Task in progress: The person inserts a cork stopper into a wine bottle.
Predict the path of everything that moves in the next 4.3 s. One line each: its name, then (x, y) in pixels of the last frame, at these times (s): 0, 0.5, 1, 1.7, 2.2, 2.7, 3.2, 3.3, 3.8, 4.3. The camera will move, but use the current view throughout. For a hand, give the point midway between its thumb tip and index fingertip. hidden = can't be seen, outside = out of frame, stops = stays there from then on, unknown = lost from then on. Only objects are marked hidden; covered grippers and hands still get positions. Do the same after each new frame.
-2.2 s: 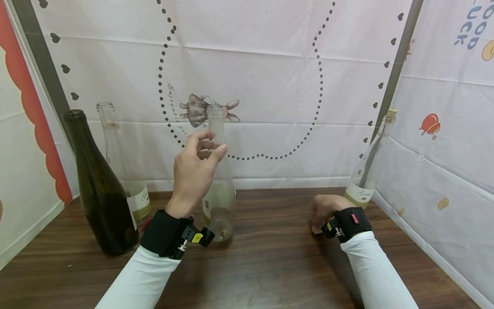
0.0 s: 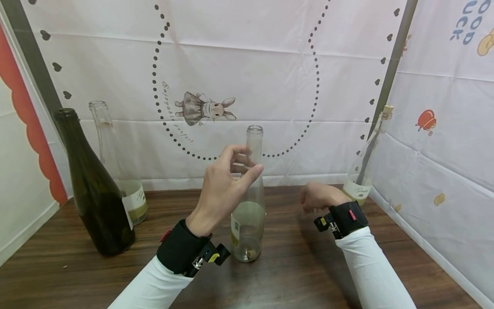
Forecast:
tan cork stopper: hidden hidden hidden hidden (271, 128) (268, 122) (268, 116) (268, 116) (263, 115) (259, 115)
right hand: (294, 209) (274, 180) (270, 156) (264, 135) (262, 121) (259, 117) (260, 113) (260, 112) (256, 110) (253, 110)

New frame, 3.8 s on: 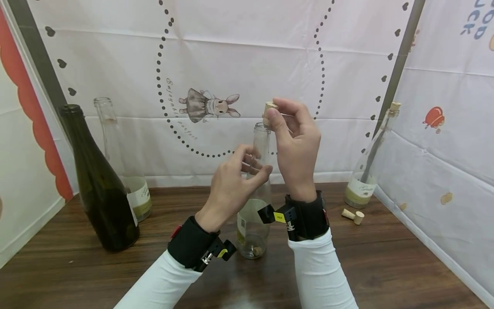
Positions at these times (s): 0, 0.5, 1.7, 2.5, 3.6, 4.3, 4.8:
right hand: (261, 107) (258, 107) (254, 112) (247, 110) (250, 117) stops

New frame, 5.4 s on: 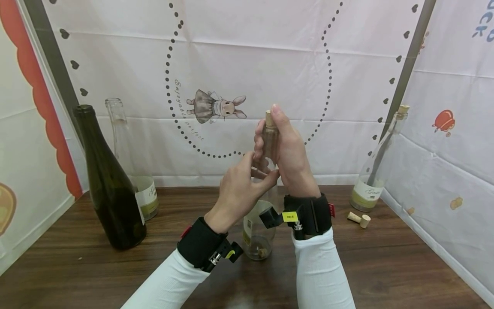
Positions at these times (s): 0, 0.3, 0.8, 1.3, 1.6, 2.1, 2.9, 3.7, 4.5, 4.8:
tan cork stopper: (269, 118) (270, 119) (270, 119) (270, 119) (272, 120) (271, 120) (274, 121) (274, 121) (278, 119) (280, 119)
left hand: (262, 167) (262, 167) (262, 167) (263, 167) (264, 168) (264, 168) (266, 170) (236, 158) (99, 100) (82, 105)
right hand: (256, 122) (256, 122) (256, 121) (256, 121) (257, 122) (258, 121) (251, 131) (250, 154) (254, 169) (257, 165)

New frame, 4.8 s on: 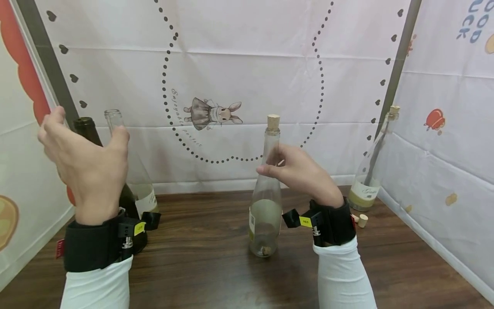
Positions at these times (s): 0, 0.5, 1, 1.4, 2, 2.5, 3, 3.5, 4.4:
clear glass wine bottle: (267, 196) (274, 185) (299, 173) (312, 169) (320, 165) (324, 165) stops
tan cork stopper: (273, 123) (288, 115) (315, 104) (329, 104) (339, 102) (342, 106) stops
left hand: (83, 117) (85, 121) (85, 129) (86, 134) stops
right hand: (252, 168) (263, 157) (288, 143) (303, 138) (313, 131) (317, 131) (318, 132) stops

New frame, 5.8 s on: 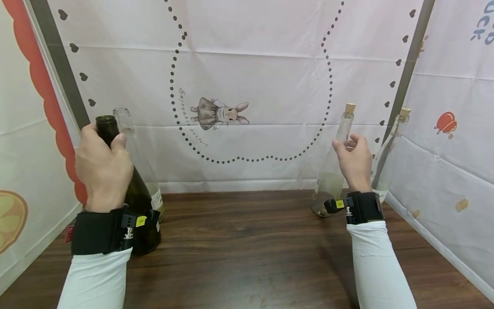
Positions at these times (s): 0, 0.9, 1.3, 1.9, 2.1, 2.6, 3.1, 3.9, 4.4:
dark green wine bottle: (130, 189) (162, 185) (182, 191) (199, 193) (202, 195) (207, 196) stops
left hand: (102, 129) (143, 124) (169, 127) (192, 132) (195, 134) (199, 136) stops
right hand: (334, 137) (337, 136) (340, 138) (338, 154) (340, 156) (350, 169) (355, 200) (357, 222) (358, 199)

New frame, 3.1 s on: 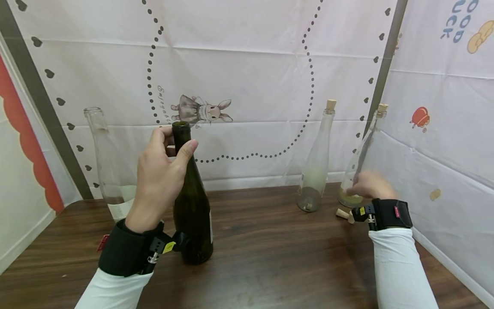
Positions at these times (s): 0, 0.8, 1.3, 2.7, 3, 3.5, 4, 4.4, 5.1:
dark green wine bottle: (191, 197) (191, 197) (191, 199) (213, 203) (220, 205) (225, 209) (227, 208) (228, 209) (235, 216)
tan cork stopper: (352, 218) (348, 217) hidden (277, 138) (261, 128) (242, 117) (233, 118) (230, 119) (234, 128)
left hand: (180, 136) (180, 137) (180, 137) (209, 147) (218, 149) (226, 152) (228, 150) (229, 151) (234, 156)
right hand: (337, 194) (340, 216) (340, 194) (265, 135) (250, 125) (230, 117) (223, 115) (220, 116) (223, 125)

